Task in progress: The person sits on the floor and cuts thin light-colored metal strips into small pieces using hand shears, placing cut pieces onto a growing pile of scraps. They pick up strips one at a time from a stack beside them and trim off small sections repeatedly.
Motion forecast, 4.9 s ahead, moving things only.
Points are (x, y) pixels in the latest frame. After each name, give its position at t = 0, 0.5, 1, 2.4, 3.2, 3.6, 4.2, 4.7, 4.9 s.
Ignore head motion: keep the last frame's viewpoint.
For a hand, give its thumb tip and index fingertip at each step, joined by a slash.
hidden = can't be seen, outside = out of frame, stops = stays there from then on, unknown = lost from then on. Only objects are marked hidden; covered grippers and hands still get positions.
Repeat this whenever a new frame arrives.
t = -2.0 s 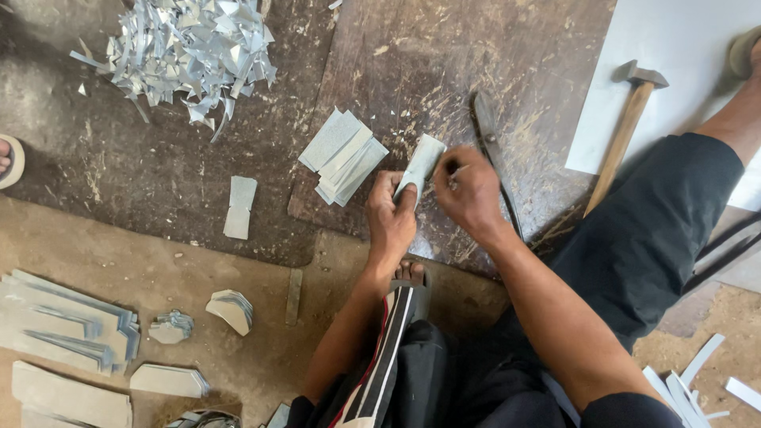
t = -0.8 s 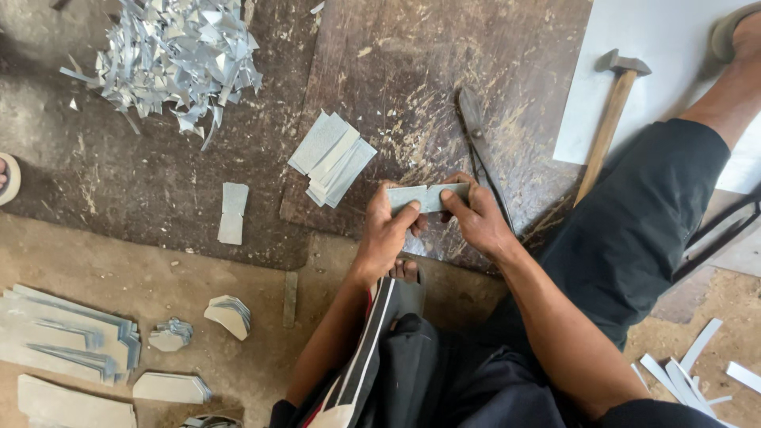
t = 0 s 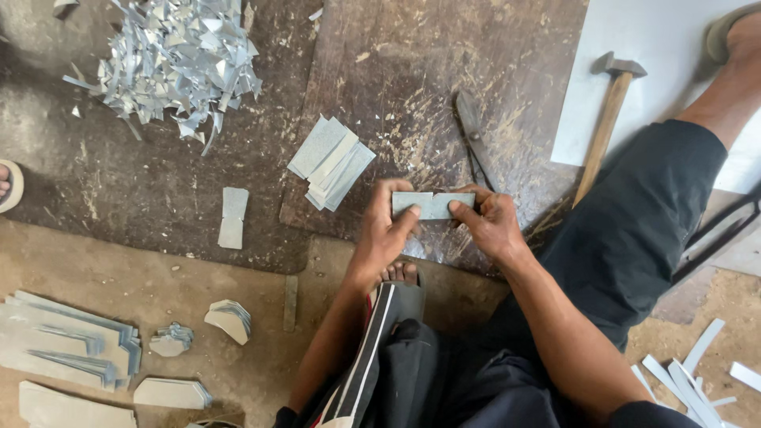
metal hand shears: (473, 140) (473, 140) (473, 140) (446, 137) (397, 143) (394, 138) (384, 151) (390, 158) (394, 161)
bunch of notched metal strips: (433, 206) (441, 208) (433, 210) (321, 86) (354, 82) (354, 79) (335, 97) (349, 114) (361, 115)
left hand: (417, 206)/(408, 184) (426, 225)/(421, 191) (416, 210)/(421, 208) (301, 96)/(309, 94) (333, 89)/(338, 92) (334, 86)/(337, 87) (314, 108)/(320, 106) (326, 109)/(334, 111) (335, 111)/(333, 106)
right hand: (452, 204)/(450, 205) (461, 205)/(459, 212) (454, 206)/(454, 212) (436, 202)/(441, 211) (398, 200)/(399, 180) (400, 189)/(407, 199) (392, 203)/(393, 194) (400, 209)/(399, 195) (403, 209)/(400, 197)

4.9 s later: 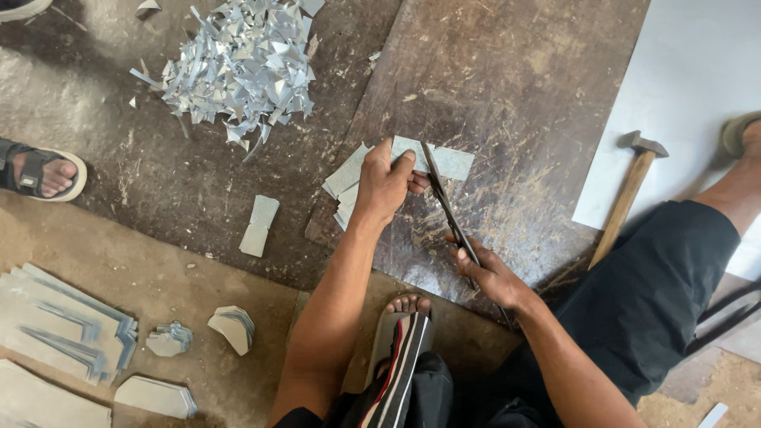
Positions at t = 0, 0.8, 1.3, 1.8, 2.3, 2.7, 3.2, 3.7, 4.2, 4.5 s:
metal hand shears: (445, 204) (437, 209) (451, 230) (503, 189) stops
bunch of notched metal strips: (432, 159) (427, 169) (403, 163) (454, 213) (480, 207) (483, 224) (487, 242) (507, 232) (462, 243) (464, 248)
left hand: (410, 152)/(405, 146) (411, 164)/(401, 145) (389, 169)/(393, 169) (442, 201)/(442, 202) (472, 216)/(460, 201) (478, 231)/(477, 232) (470, 244)/(469, 252) (464, 191)/(441, 166) (473, 241)/(463, 208) (473, 244)/(466, 212)
right hand: (455, 252)/(447, 239) (448, 258)/(445, 248) (471, 290)/(464, 269) (502, 231)/(511, 209) (489, 232)/(481, 235) (500, 248)/(491, 248) (508, 260)/(499, 258) (517, 254)/(508, 254) (470, 279)/(477, 257) (475, 283)/(478, 264)

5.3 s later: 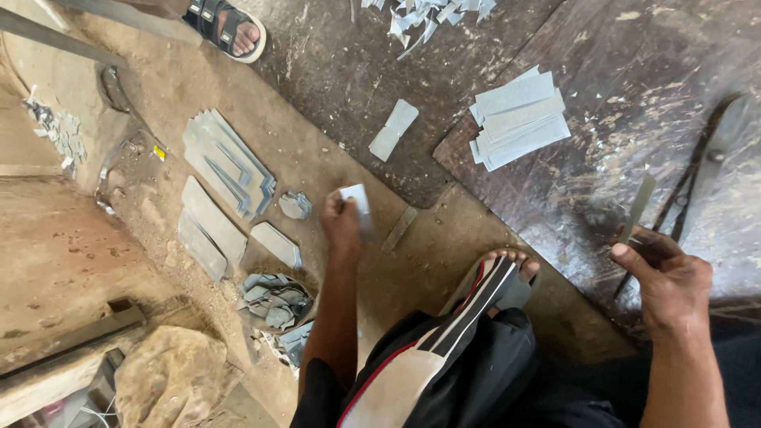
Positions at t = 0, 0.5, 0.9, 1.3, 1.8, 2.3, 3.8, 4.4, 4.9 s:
bunch of notched metal strips: (357, 208) (399, 109) (387, 128) stops
bunch of light metal strips: (637, 209) (596, 204) (615, 206) (605, 220) (590, 211) (613, 215) (634, 226) (644, 226) (631, 223)
single light metal strip: hidden hidden hidden hidden hidden (514, 85) (514, 85) (507, 74) (598, 207)
left hand: (353, 192)/(348, 180) (395, 101)/(391, 83) (450, 97)/(438, 74) (506, 87)/(497, 52) (512, 124)/(505, 90) (511, 123)/(502, 105) (620, 225)/(622, 234) (506, 89)/(494, 68) (604, 218)/(604, 213)
right hand: (618, 251)/(631, 234) (583, 244)/(593, 226) (598, 245)/(609, 228) (589, 255)/(606, 239) (576, 247)/(588, 232) (596, 249)/(612, 236) (625, 241)/(618, 237) (641, 241)/(638, 233) (634, 236)/(630, 230)

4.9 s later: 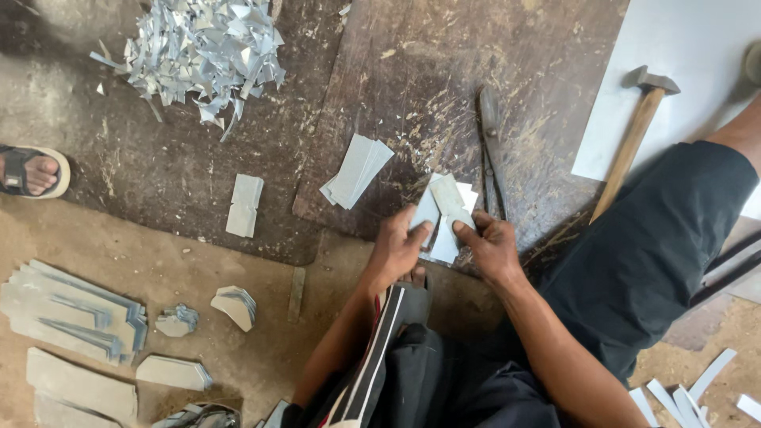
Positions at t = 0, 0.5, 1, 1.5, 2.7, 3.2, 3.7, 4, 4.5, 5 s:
metal hand shears: (490, 145) (490, 145) (490, 145) (490, 145) (490, 145) (490, 145) (490, 145) (490, 145) (481, 164) (529, 166)
bunch of light metal strips: (447, 214) (459, 214) (443, 190) (435, 198) (463, 250) (479, 239) (471, 261) (458, 238) (413, 203) (382, 149)
left hand: (426, 220)/(426, 215) (465, 235)/(462, 221) (414, 207)/(414, 199) (413, 209)/(411, 208) (451, 263)/(448, 263) (459, 261)/(459, 221) (456, 266)/(458, 267) (441, 247)/(447, 247) (402, 216)/(409, 217) (370, 163)/(380, 163)
right hand: (455, 223)/(452, 218) (466, 223)/(459, 225) (459, 229)/(461, 229) (442, 225)/(445, 218) (474, 256)/(473, 229) (499, 234)/(496, 240) (489, 253)/(485, 255) (495, 236)/(496, 226) (473, 217)/(487, 218) (477, 224)/(476, 246)

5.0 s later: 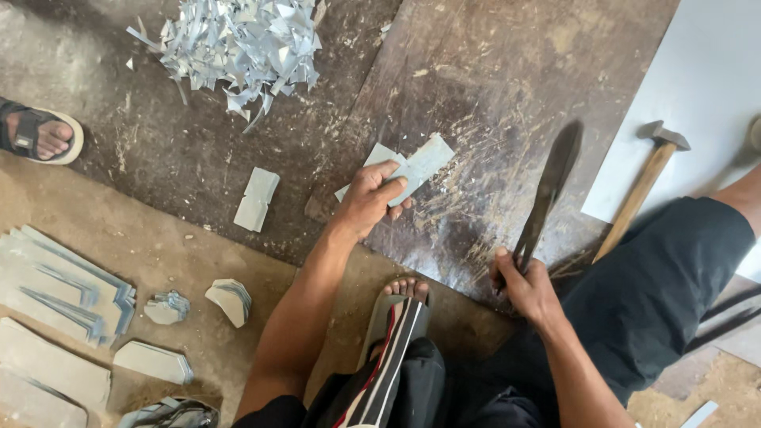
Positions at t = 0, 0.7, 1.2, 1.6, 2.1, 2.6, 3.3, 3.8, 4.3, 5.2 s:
metal hand shears: (543, 202) (461, 204) (459, 191) (451, 190) (455, 207) (447, 190) (451, 184) (452, 193) (506, 210) (514, 184)
bunch of light metal strips: (419, 169) (448, 154) (447, 140) (447, 140) (448, 159) (431, 140) (441, 133) (444, 147) (422, 167) (449, 244)
left hand: (405, 180)/(414, 182) (434, 163)/(437, 168) (432, 149)/(436, 154) (431, 149)/(432, 156) (428, 168)/(433, 172) (423, 156)/(430, 161) (432, 147)/(440, 151) (436, 164)/(442, 169) (414, 183)/(418, 186) (440, 234)/(442, 232)
right hand: (497, 254)/(493, 275) (470, 268)/(466, 245) (463, 254)/(460, 222) (461, 245)/(461, 238) (459, 259)/(457, 238) (446, 244)/(443, 222) (450, 230)/(452, 233) (446, 240)/(453, 244) (493, 236)/(481, 245) (467, 247)/(469, 240)

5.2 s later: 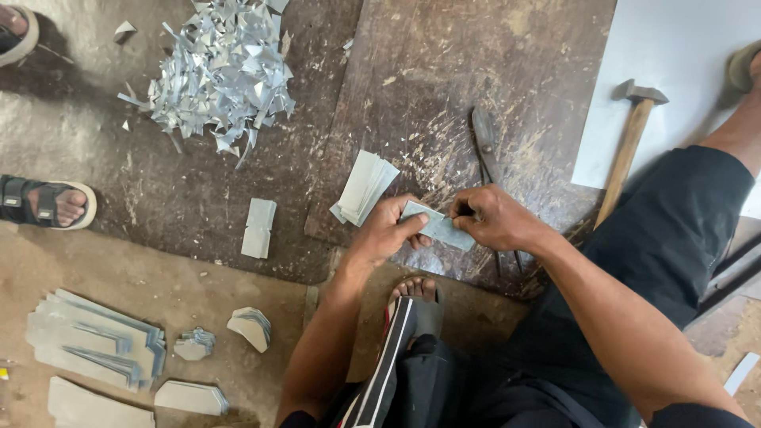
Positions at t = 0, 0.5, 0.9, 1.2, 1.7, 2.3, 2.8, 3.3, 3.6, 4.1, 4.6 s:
metal hand shears: (486, 157) (488, 171) (496, 162) (468, 173) (427, 179) (423, 170) (417, 187) (426, 188) (428, 191) (425, 193) (441, 210)
bunch of light metal strips: (438, 226) (411, 204) (401, 185) (375, 136) (401, 130) (402, 125) (374, 125) (403, 145) (409, 146) (408, 156) (385, 148)
left hand: (426, 218)/(429, 216) (394, 204)/(396, 202) (385, 188)/(387, 188) (359, 142)/(362, 142) (382, 135)/(385, 137) (385, 129)/(386, 129) (352, 134)/(362, 135) (378, 139)/(383, 146) (387, 143)/(391, 143) (387, 152)/(388, 156) (368, 153)/(375, 156)
right hand: (455, 226)/(455, 219) (483, 227)/(501, 223) (485, 234)/(492, 232) (474, 234)/(472, 236) (442, 233)/(441, 216) (436, 222)/(440, 224) (440, 243)/(438, 219) (445, 239)/(439, 222) (445, 236)/(445, 230) (446, 244)/(441, 227) (464, 256)/(456, 239)

